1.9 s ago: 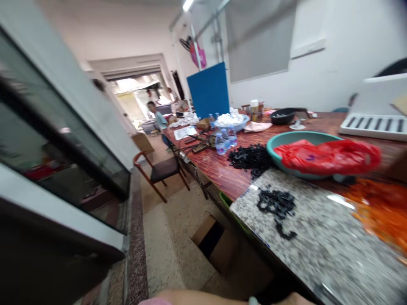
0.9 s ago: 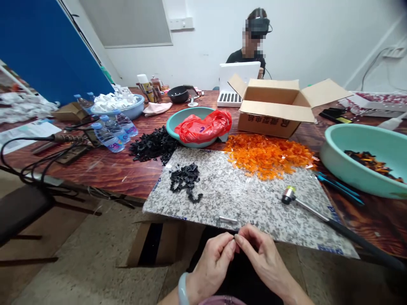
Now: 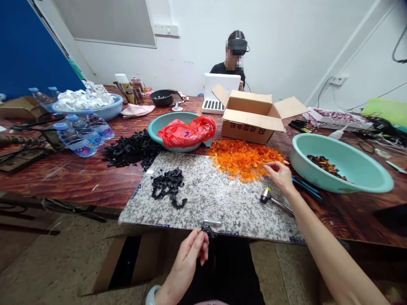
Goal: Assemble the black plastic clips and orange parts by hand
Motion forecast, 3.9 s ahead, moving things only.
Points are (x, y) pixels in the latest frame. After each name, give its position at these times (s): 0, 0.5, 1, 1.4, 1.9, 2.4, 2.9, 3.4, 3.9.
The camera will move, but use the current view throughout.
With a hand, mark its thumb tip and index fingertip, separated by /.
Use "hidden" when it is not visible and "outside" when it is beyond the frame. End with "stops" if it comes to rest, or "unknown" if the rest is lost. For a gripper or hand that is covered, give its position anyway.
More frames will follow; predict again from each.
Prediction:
black plastic clip: (208, 231) (214, 227) (213, 228) (214, 229) (216, 232) (221, 242) stops
curved orange plastic part: hidden (226, 219) (216, 230) (216, 232) (217, 235) (220, 246) stops
left hand: (207, 231)/(209, 242) (208, 228)/(216, 237) (215, 236)/(220, 242) (215, 239)/(220, 245) (214, 242)/(219, 250) (219, 251)/(221, 261) (219, 256)/(220, 267) (218, 252)/(218, 264) (218, 254)/(219, 264)
right hand: (265, 164)/(268, 166) (233, 221)/(231, 216) (225, 233)/(220, 229) (225, 235)/(220, 231) (223, 240)/(221, 231) (225, 249)/(222, 244) (225, 251)/(222, 250) (227, 253)/(225, 240) (227, 255)/(225, 246)

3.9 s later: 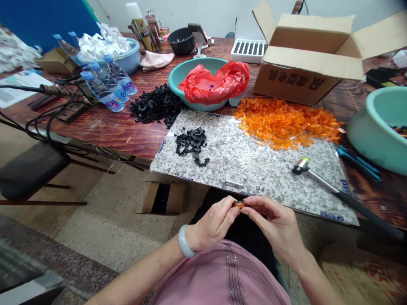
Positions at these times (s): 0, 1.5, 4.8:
left hand: (236, 209)/(236, 217) (239, 213)/(239, 227) unknown

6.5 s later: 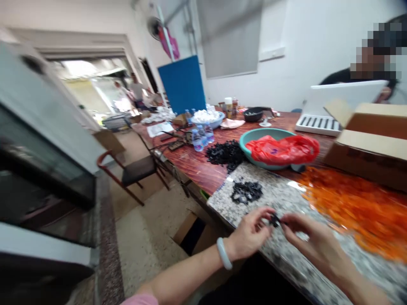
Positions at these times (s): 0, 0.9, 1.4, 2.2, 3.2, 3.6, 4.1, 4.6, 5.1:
black plastic clip: (274, 220) (270, 248) (270, 245) (286, 236) (290, 240) (291, 240) stops
left hand: (273, 230)/(275, 213) (271, 237)/(278, 249) (266, 239)/(274, 247) (281, 234)/(290, 238) (284, 239)/(292, 258) (284, 240)/(295, 252) (289, 242)/(292, 263) (292, 243)/(300, 258) (291, 243)/(299, 248)

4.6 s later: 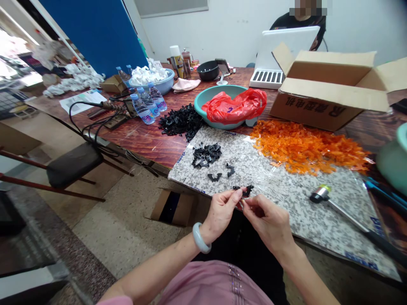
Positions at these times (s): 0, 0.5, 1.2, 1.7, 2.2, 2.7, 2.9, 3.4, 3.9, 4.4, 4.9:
black plastic clip: (245, 191) (245, 190) (243, 195) (242, 205) (241, 203) (239, 202) (237, 200) (234, 198) (232, 190) stops
thin metal pin: (242, 202) (243, 202) (243, 203) (251, 204) (246, 200) hidden hidden hidden hidden hidden hidden
left hand: (243, 191)/(250, 201) (242, 192)/(249, 193) (242, 198)/(241, 212) (243, 205)/(237, 220) (240, 200)/(243, 209) (237, 198)/(242, 203) (236, 199)/(241, 203) (232, 196)/(241, 198) (231, 191)/(239, 193) (231, 191)/(238, 196) (231, 191)/(237, 198)
right hand: (245, 204)/(249, 210) (246, 203)/(248, 210) (246, 203)/(249, 209) (246, 208)/(250, 208) (246, 212)/(251, 202) (243, 207)/(244, 201) (242, 206)/(242, 200) (242, 202)/(240, 194) (236, 202)/(234, 199) (236, 204)/(227, 201) (233, 203)/(228, 201)

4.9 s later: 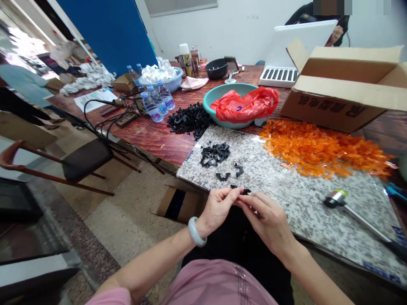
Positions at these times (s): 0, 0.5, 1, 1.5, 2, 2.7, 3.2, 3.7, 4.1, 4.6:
black plastic clip: (242, 191) (244, 190) (242, 190) (240, 197) (241, 197) (247, 198) (246, 212) (235, 214) (239, 201) (239, 201)
left hand: (242, 191)/(247, 198) (243, 191)/(246, 203) (242, 190)/(249, 197) (243, 199)/(243, 205) (241, 194)/(246, 198) (248, 197)/(249, 208) (246, 229)/(245, 232) (243, 213)/(243, 220) (240, 195)/(241, 202) (243, 198)/(242, 208)

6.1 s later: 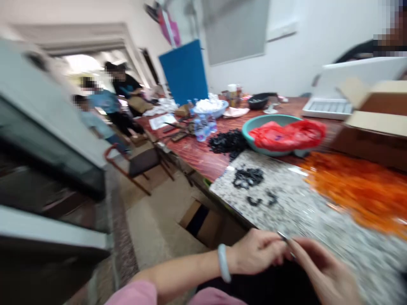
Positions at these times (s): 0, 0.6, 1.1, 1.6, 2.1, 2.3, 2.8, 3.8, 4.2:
black plastic clip: (288, 247) (297, 238) (296, 234) (289, 226) (294, 224) (296, 225) (307, 238) (307, 236) (301, 237)
curved orange plastic part: hidden hidden hidden (379, 231) (370, 262) (372, 251) (379, 250) (325, 245) (310, 237)
left hand: (286, 247)/(290, 264) (298, 245)/(295, 261) (291, 232)/(288, 248) (285, 224)/(287, 240) (290, 225)/(291, 237) (291, 225)/(293, 238) (306, 240)/(305, 257) (312, 246)/(306, 253) (310, 248)/(305, 256)
right hand: (290, 247)/(286, 245) (305, 240)/(300, 246) (348, 206)/(343, 203) (371, 220)/(368, 230) (380, 264)/(372, 252) (381, 266)/(385, 251) (315, 245)/(308, 248) (339, 255)/(336, 250) (322, 248)/(317, 241)

